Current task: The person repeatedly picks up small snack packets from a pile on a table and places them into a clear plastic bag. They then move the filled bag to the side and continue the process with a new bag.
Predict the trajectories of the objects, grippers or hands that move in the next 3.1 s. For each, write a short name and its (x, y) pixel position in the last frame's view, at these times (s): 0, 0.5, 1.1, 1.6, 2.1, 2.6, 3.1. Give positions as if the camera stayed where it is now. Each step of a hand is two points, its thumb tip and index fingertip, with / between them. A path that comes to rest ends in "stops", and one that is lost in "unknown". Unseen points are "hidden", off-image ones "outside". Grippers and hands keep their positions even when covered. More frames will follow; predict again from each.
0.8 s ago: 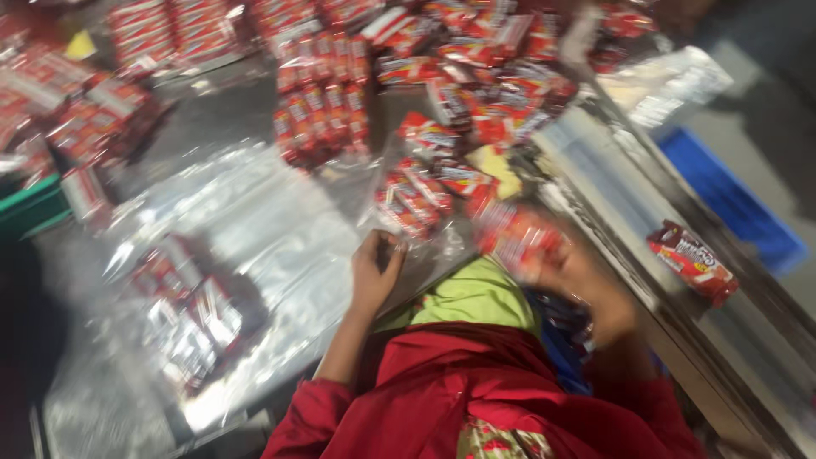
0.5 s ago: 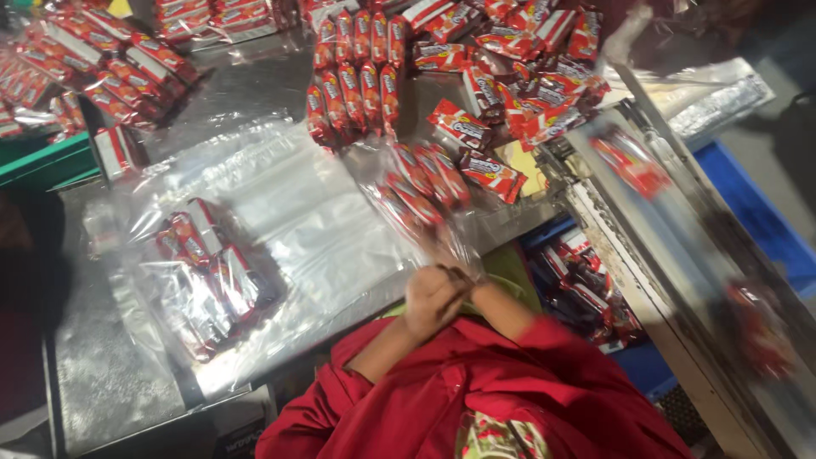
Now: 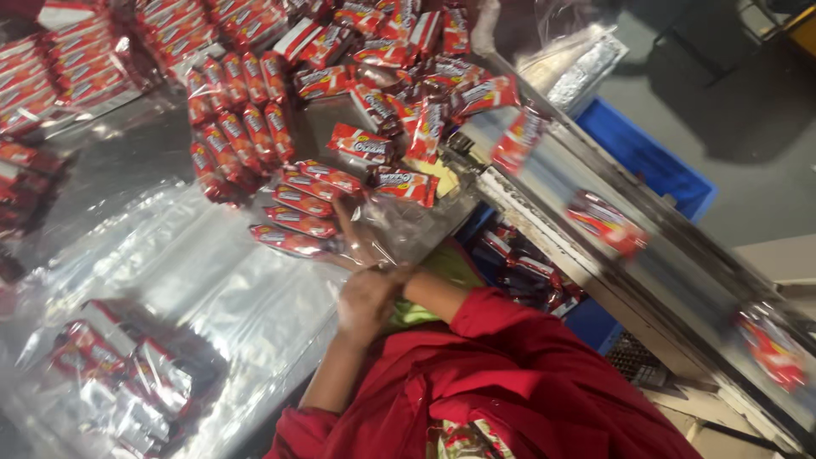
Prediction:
bunch of red snack packets: hidden (564, 161) (560, 179) (645, 143) (447, 222) (384, 229) (374, 228)
left hand: (388, 287)/(391, 274) (349, 258)/(345, 255) (349, 260)/(349, 250) (347, 257)/(348, 247) (341, 256)/(339, 251) (399, 288)/(383, 268) (381, 278)/(360, 270)
right hand: (336, 251)/(338, 202) (545, 175)/(574, 129) (552, 207)/(581, 159) (618, 177)/(676, 132) (482, 236)/(452, 201) (381, 248)/(392, 219) (555, 191)/(588, 150)

